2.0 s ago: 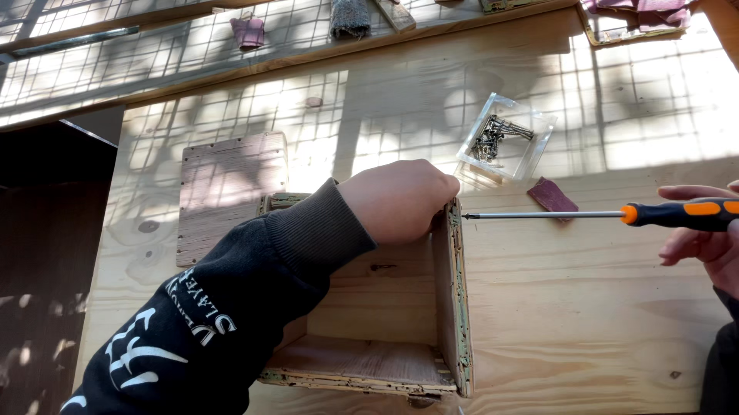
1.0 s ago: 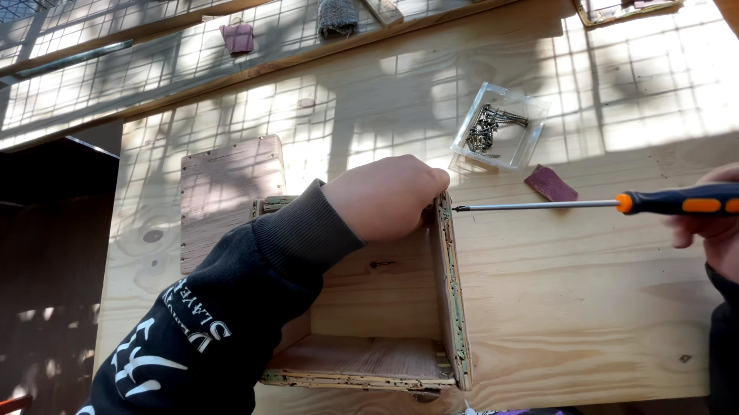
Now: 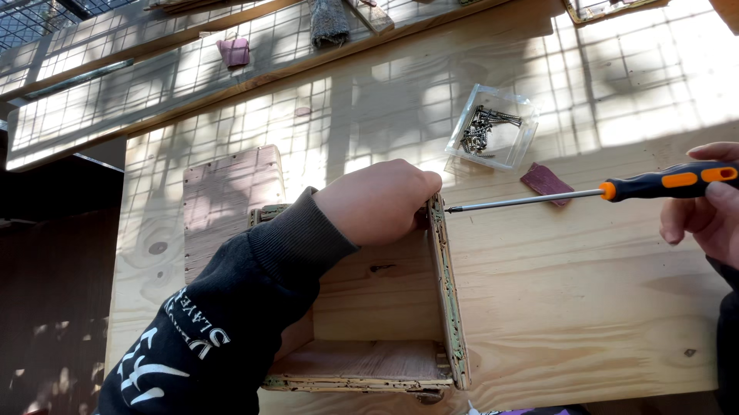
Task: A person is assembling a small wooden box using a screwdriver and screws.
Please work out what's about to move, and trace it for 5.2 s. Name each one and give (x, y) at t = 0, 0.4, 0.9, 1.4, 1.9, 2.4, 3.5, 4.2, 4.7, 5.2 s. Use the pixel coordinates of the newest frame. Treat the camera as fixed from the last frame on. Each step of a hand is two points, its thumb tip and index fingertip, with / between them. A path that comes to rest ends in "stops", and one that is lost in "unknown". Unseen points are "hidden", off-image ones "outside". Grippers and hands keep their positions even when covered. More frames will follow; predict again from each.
black and orange screwdriver: (607, 191) (612, 196) (609, 197) (607, 192) (602, 191) (606, 189) (605, 194) (594, 187) (601, 187) (602, 206)
small metal screw: (447, 210) (445, 210) (445, 210) (446, 208) (443, 208) (444, 207) (450, 206) (433, 207) stops
right hand: (707, 182)/(689, 151) (720, 180)/(680, 176) (731, 169)/(691, 203) (729, 169)/(688, 187) (704, 187)/(694, 150) (721, 170)/(686, 157) (714, 164)/(698, 208) (689, 186)/(686, 147) (706, 184)/(704, 141) (648, 211)/(700, 164)

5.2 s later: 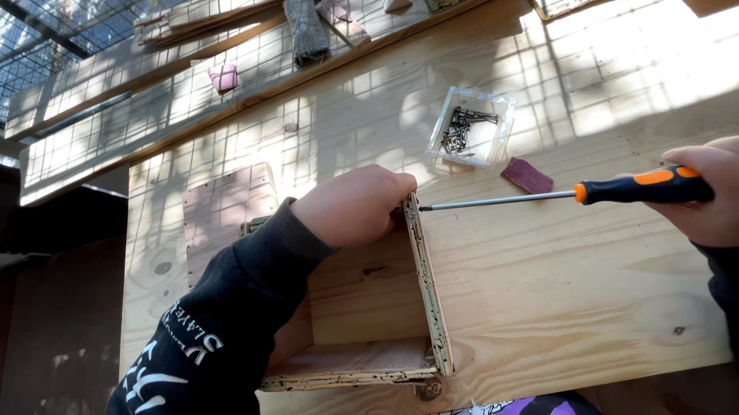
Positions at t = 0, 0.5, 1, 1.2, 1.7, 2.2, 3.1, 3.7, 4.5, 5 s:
black and orange screwdriver: (580, 193) (562, 214) (513, 217) (509, 218) (509, 218) (509, 218) (509, 218) (509, 218) (509, 218) (510, 208)
left hand: (389, 216)/(393, 208) (397, 220)/(391, 209) (398, 220)/(392, 213) (397, 220)/(391, 212) (399, 222)/(399, 208) (398, 223)/(400, 207) (405, 221)/(416, 214) (401, 222)/(405, 218) (399, 224)/(402, 219) (395, 224)/(391, 224)
right hand: (628, 194)/(673, 145) (600, 243)/(618, 231) (558, 233)/(574, 198) (521, 178)/(530, 152) (466, 150)/(458, 145) (468, 146)/(469, 143) (431, 217)/(428, 216) (429, 214)/(425, 206) (430, 209)/(429, 220) (548, 226)/(543, 192)

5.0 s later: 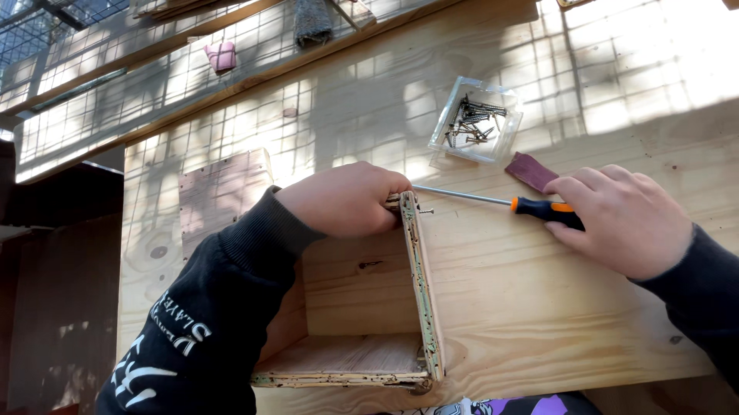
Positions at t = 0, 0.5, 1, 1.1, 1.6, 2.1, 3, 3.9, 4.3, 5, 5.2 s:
black and orange screwdriver: (515, 205) (592, 187) (575, 189) (575, 189) (574, 184) (571, 187) (575, 188) (579, 182) (573, 178) (578, 188) (577, 182)
left hand: (397, 219)/(392, 218) (392, 213)/(416, 211) (393, 209)/(414, 206) (394, 208)/(415, 207) (390, 207)/(416, 207) (392, 211)/(416, 209) (393, 213)/(409, 217) (392, 211)/(402, 215) (394, 212)/(406, 216) (397, 210)/(413, 215) (399, 209)/(420, 212)
right hand: (553, 225)/(551, 191) (638, 179)/(627, 161) (620, 186)/(604, 171) (617, 187)/(603, 172) (615, 183)/(602, 169) (615, 186)/(602, 169) (664, 157)/(632, 167) (683, 147)/(640, 175) (672, 155)/(654, 154) (679, 145)/(668, 177) (671, 162)/(649, 152)

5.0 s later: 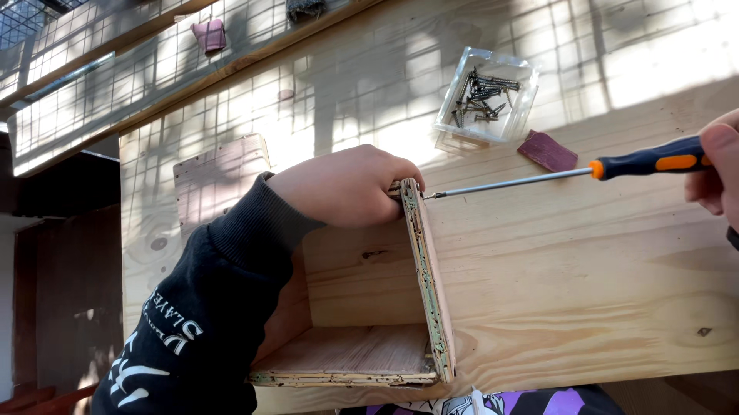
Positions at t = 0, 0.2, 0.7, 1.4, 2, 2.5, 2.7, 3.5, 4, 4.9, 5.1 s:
black and orange screwdriver: (597, 169) (596, 163) (597, 166) (576, 145) (574, 152) (572, 151) (574, 152) (574, 157) (575, 157) (588, 165) (583, 160)
right hand: (718, 117)/(702, 154) (707, 138)/(681, 126) (699, 125)/(677, 182) (677, 119)/(666, 105) (660, 139)/(651, 114) (661, 144)/(658, 86) (660, 149)/(647, 112) (671, 149)/(662, 108) (665, 145)/(653, 107) (689, 118)/(704, 174) (682, 153)/(668, 121)

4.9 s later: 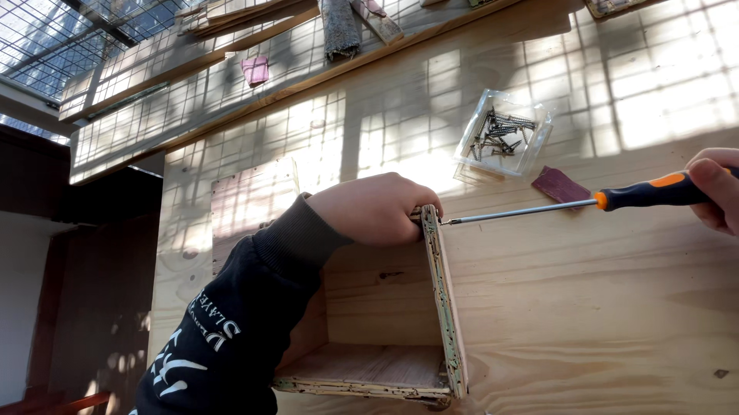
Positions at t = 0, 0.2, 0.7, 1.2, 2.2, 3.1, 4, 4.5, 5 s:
black and orange screwdriver: (600, 201) (597, 196) (600, 188) (614, 197) (609, 180) (589, 190) stops
small metal screw: (445, 224) (443, 223) (452, 220) (457, 218) (470, 216) (448, 222) (444, 222) (440, 223) (446, 221)
left hand: (414, 226)/(430, 232) (410, 225)/(430, 229) (414, 227)/(420, 228) (410, 227)/(420, 228) (403, 225)/(414, 227) (408, 226)/(413, 232) (411, 226)/(428, 232) (418, 224)/(438, 224) (412, 225)/(422, 230)
right hand: (696, 162)/(714, 215) (693, 194)/(679, 164) (654, 200)/(682, 145) (696, 194)/(703, 232) (711, 128)/(692, 150) (679, 176)/(667, 157) (680, 178)/(679, 152) (673, 181)/(670, 154) (676, 178)/(673, 149)

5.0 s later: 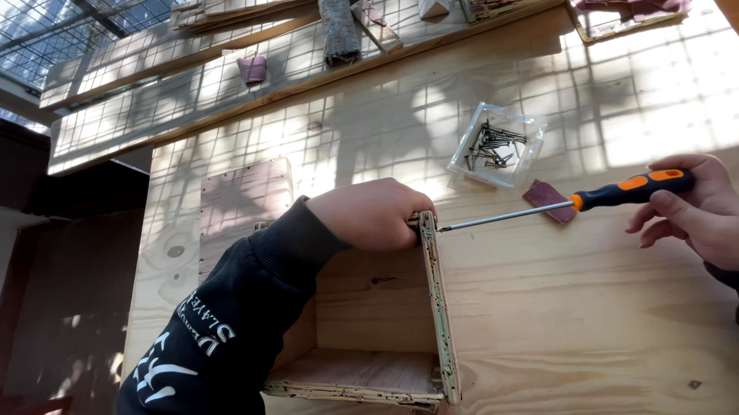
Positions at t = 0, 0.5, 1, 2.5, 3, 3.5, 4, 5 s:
black and orange screwdriver: (576, 202) (577, 206) (575, 207) (572, 202) (572, 202) (572, 208) (569, 214) (524, 216)
open plywood box: (360, 311) (360, 312) (361, 314) (359, 312) (360, 312) (359, 311) (357, 314) (339, 357)
left hand: (410, 231)/(419, 237) (410, 234)/(410, 239) (409, 234)/(414, 237) (409, 233)/(424, 238) (404, 233)/(420, 238) (406, 233)/(417, 238) (408, 235)/(423, 240) (352, 338)/(365, 284)
right hand: (659, 197)/(656, 170) (659, 196)/(652, 172) (656, 208)/(655, 183) (660, 184)/(645, 181) (660, 180)/(640, 171) (652, 194)/(645, 183) (652, 186)/(652, 207) (486, 159)/(488, 147)

